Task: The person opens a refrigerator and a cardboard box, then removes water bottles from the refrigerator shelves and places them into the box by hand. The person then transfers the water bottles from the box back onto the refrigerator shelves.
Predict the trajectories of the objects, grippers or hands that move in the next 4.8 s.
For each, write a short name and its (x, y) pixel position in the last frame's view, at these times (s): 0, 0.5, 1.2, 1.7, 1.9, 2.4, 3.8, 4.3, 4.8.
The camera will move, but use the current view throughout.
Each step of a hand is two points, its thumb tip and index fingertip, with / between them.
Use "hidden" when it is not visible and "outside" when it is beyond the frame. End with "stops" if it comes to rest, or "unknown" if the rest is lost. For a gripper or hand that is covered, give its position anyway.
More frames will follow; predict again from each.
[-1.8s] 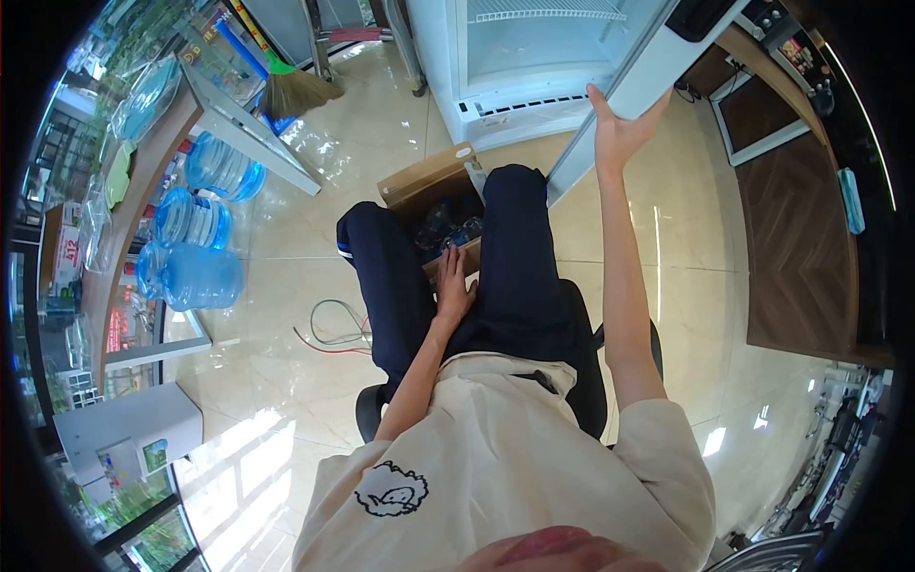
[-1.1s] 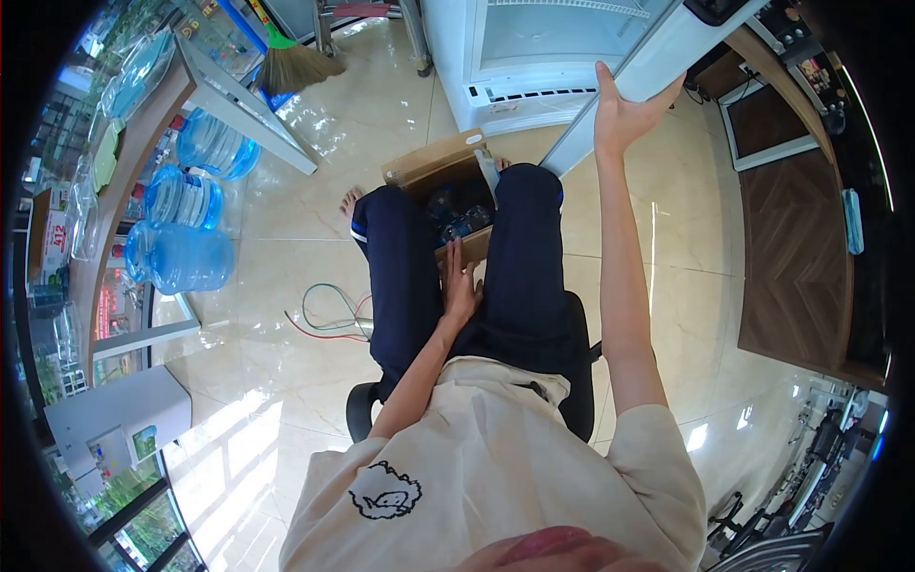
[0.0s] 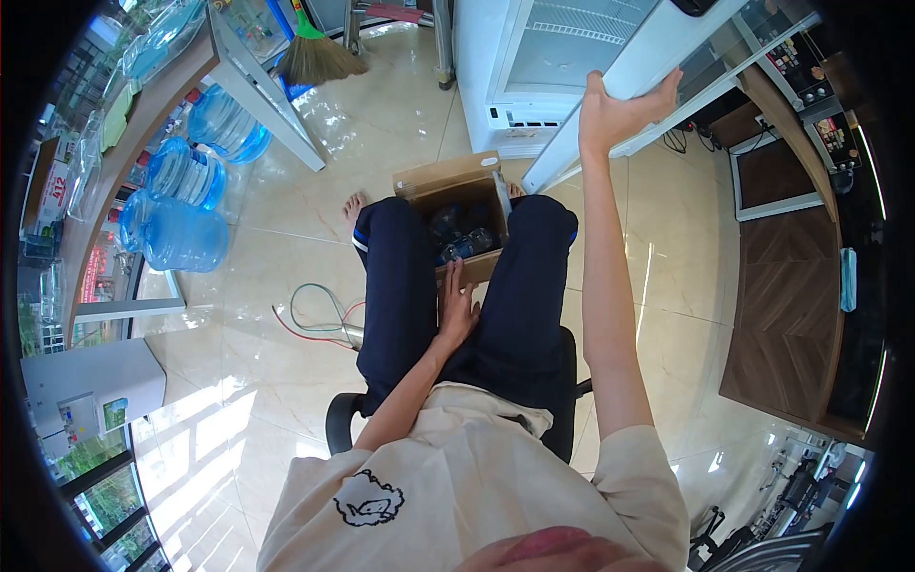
glass refrigerator door: (669, 69) (666, 60) (641, 68) stops
right hand: (599, 76)/(673, 70) (564, 105)/(630, 88) (525, 187)/(522, 184) (533, 184)/(532, 181) (534, 182)/(533, 180) (537, 182)/(535, 180) (612, 218)/(612, 215) (605, 216)/(601, 213) (606, 217)/(602, 214)

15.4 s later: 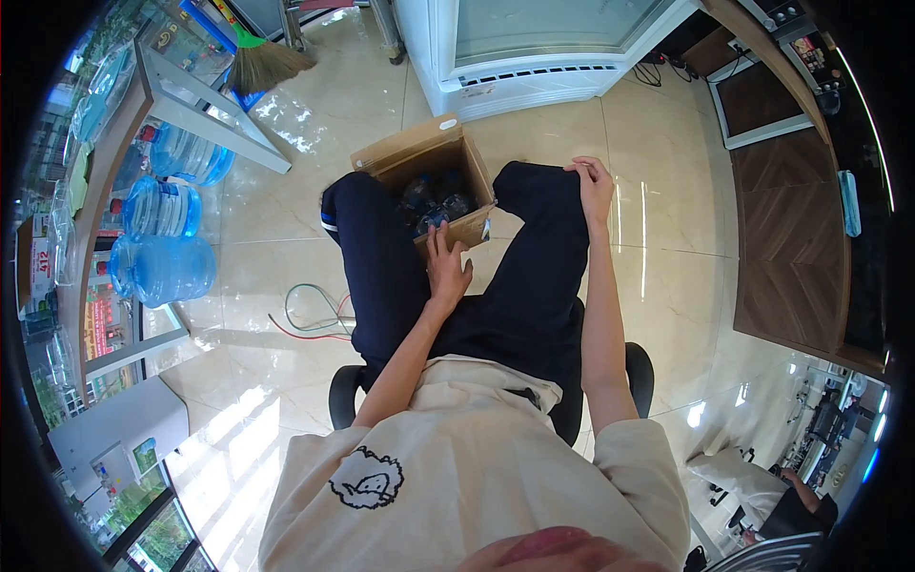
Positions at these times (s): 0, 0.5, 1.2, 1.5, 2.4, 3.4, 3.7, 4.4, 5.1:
glass refrigerator door: (550, 24) (550, 24) (550, 24) (550, 24) (550, 24) (550, 24) outside outside (621, 4)

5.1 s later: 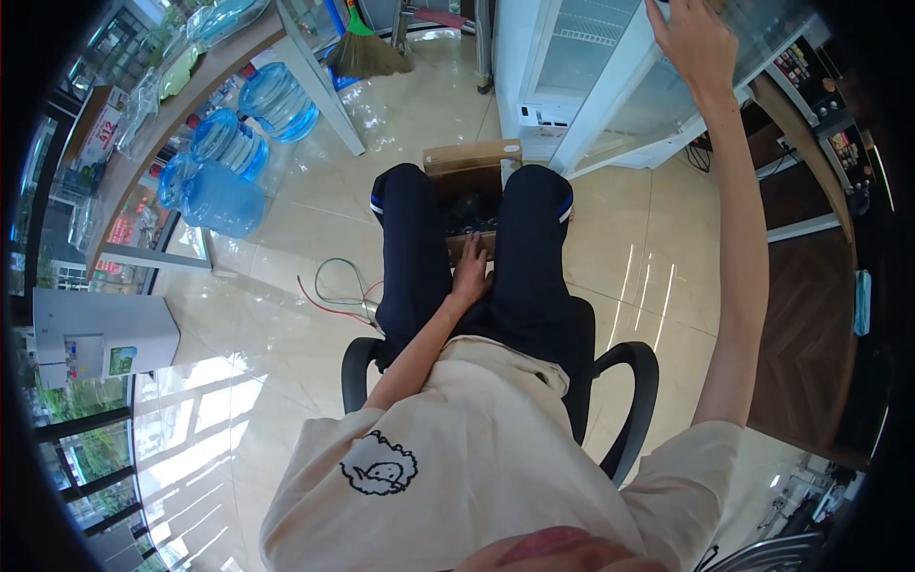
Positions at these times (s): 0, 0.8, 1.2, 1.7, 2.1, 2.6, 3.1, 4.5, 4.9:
glass refrigerator door: (679, 79) (756, 209) stops
open cardboard box: (470, 197) (470, 197) (490, 194) (500, 186) (531, 178) (540, 172) (531, 181) (533, 191) (533, 191)
left hand: (489, 275)/(483, 251) (485, 252)/(471, 220) (514, 248)/(504, 231) (536, 243)/(531, 234) (566, 230)/(553, 222) (577, 227)/(562, 216) (570, 236)/(557, 222) (498, 228)/(494, 217) (499, 231)/(494, 217)
right hand: (654, 3)/outside (563, 230)/(562, 226) (575, 250)/(571, 247) (601, 230)/(600, 225) (625, 196)/(625, 192) (636, 188)/(635, 183) (628, 190)/(627, 184) (517, 189)/(528, 187) (514, 189)/(525, 185)

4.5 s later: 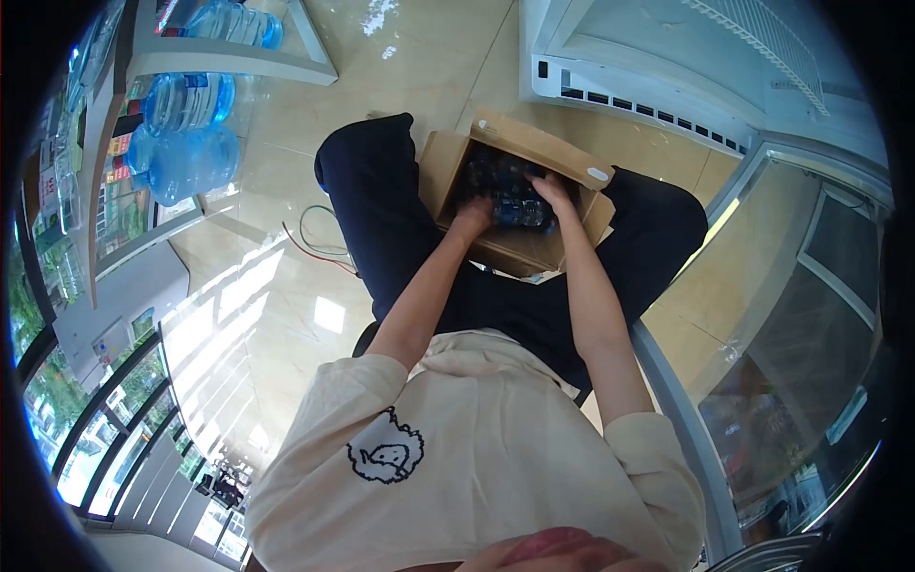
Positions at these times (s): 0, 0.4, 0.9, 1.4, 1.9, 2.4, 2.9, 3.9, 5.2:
open cardboard box: (515, 196) (515, 196) (515, 196) (515, 196) (515, 196) (515, 196) (515, 196) (532, 187) (590, 188)
small water bottle with blue cap: (518, 213) (510, 215) (505, 208) (640, 174) (772, 9) outside hidden hidden hidden
small water bottle with blue cap: hidden (520, 183) (531, 197) (730, 181) hidden outside hidden hidden hidden
left hand: (487, 219)/(486, 197) (488, 219)/(487, 196) (514, 237)/(517, 217) (642, 196)/(642, 163) unknown
right hand: (520, 170)/(540, 158) (517, 162)/(536, 152) (531, 196)/(547, 189) (751, 211)/(755, 210) unknown

